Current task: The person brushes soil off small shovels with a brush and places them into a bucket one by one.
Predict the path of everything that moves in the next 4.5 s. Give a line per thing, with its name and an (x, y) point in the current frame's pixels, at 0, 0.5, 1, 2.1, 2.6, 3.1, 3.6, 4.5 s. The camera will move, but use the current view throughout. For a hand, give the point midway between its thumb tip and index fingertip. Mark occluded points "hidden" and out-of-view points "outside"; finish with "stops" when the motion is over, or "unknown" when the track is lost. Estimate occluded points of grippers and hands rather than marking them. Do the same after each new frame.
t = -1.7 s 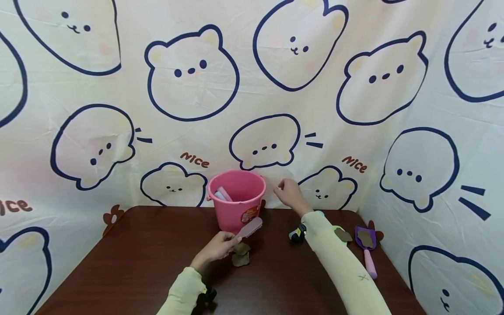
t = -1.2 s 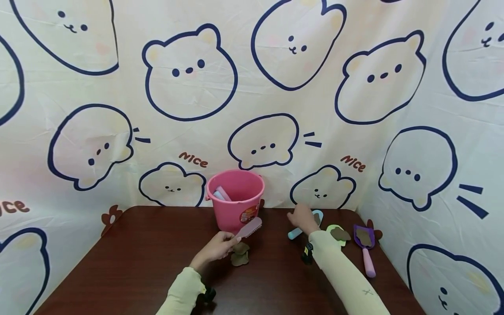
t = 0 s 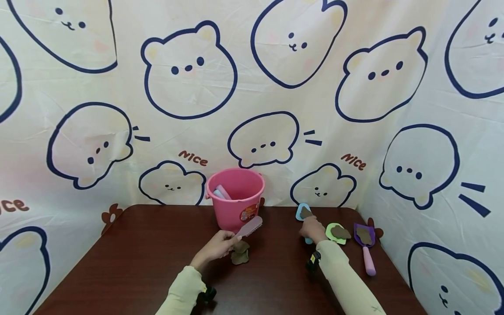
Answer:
pink brush: (247, 229) (247, 228) (247, 228) (253, 226) (263, 229) (269, 233) (263, 230) (251, 224)
light blue shovel: (305, 219) (302, 219) (300, 220) (280, 232) (274, 235) (265, 234) (274, 234) (278, 234)
left hand: (233, 243) (233, 242) (233, 241) (240, 241) (250, 246) (256, 248) (251, 244) (239, 238)
right hand: (301, 229) (302, 234) (302, 230) (287, 239) (280, 243) (276, 244) (281, 241) (287, 239)

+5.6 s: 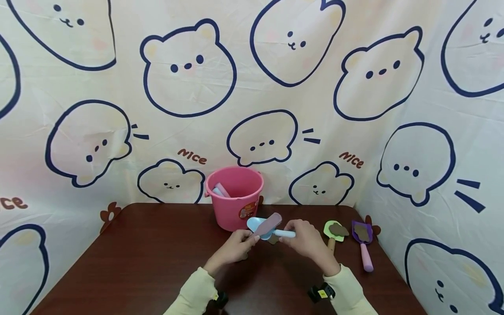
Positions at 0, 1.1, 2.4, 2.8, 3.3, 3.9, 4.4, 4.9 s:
pink brush: (265, 227) (261, 225) (250, 222) (247, 219) (256, 222) (266, 227) (265, 228) (258, 226)
left hand: (253, 241) (248, 240) (237, 237) (235, 234) (243, 239) (254, 242) (253, 241) (246, 240)
right hand: (277, 238) (280, 236) (287, 233) (287, 233) (282, 236) (276, 238) (278, 237) (280, 235)

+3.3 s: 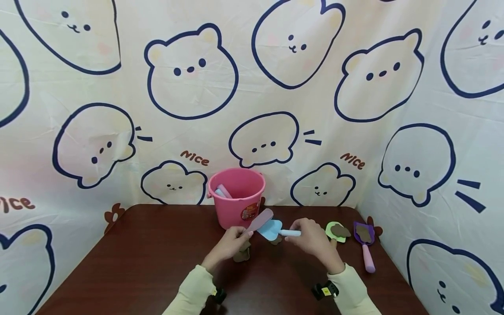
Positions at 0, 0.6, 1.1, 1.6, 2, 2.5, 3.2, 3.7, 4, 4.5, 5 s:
pink brush: (257, 222) (268, 228) (267, 228) (260, 226) (254, 223) (248, 221) (247, 220) (248, 219) (249, 218) (251, 217) (259, 221)
light blue shovel: (278, 231) (273, 233) (274, 231) (276, 230) (278, 229) (279, 228) (283, 222) (287, 222) (286, 223) (281, 223) (274, 228)
left hand: (245, 239) (256, 242) (255, 242) (248, 241) (241, 238) (237, 235) (235, 234) (236, 233) (237, 233) (238, 233) (248, 237)
right hand: (283, 237) (278, 238) (279, 237) (282, 236) (284, 234) (286, 234) (291, 232) (293, 230) (287, 232) (282, 234) (275, 238)

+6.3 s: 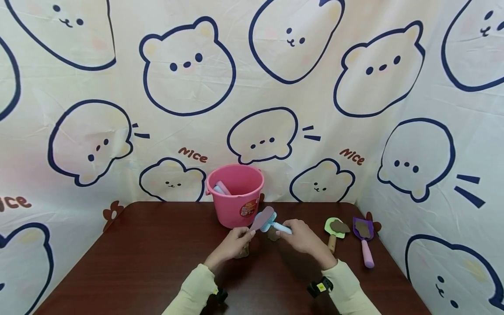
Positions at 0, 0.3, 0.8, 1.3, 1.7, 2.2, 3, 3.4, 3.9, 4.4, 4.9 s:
pink brush: (260, 220) (257, 219) (250, 216) (247, 217) (252, 214) (261, 218) (261, 219) (258, 219) (251, 217) (249, 216) (260, 216)
left hand: (249, 236) (246, 235) (239, 234) (235, 234) (241, 231) (249, 234) (249, 236) (246, 235) (238, 233) (238, 231) (247, 233)

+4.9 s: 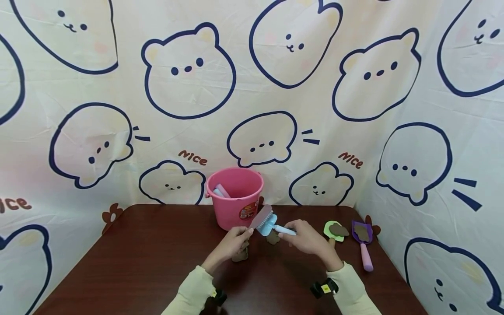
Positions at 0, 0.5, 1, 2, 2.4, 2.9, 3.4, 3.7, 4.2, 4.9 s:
pink brush: (259, 219) (265, 222) (260, 221) (248, 218) (245, 219) (245, 222) stops
light blue shovel: (274, 227) (274, 227) (276, 226) (277, 223) (278, 220) (277, 209) (266, 190) (258, 185) (251, 188) (252, 185)
left hand: (246, 235) (254, 237) (247, 237) (237, 234) stops
right hand: (276, 237) (276, 237) (276, 237) (279, 235) (282, 232) (279, 222) (267, 197) (256, 187) (247, 188) (242, 188)

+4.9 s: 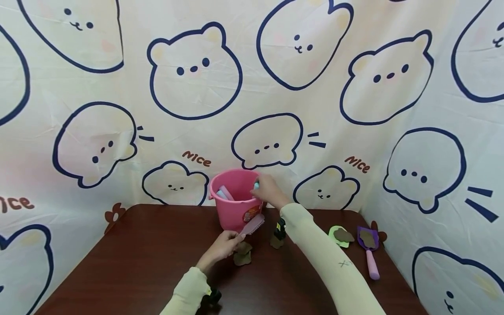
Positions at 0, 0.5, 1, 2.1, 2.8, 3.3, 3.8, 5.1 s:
light blue shovel: (256, 187) (255, 188) hidden (221, 195) stops
green shovel with wooden handle: (339, 238) (339, 238) (339, 238) (339, 238) (337, 241) (337, 241) hidden (306, 229)
right hand: (246, 190) (245, 191) (244, 189) (278, 222) (327, 242) (329, 255) unknown

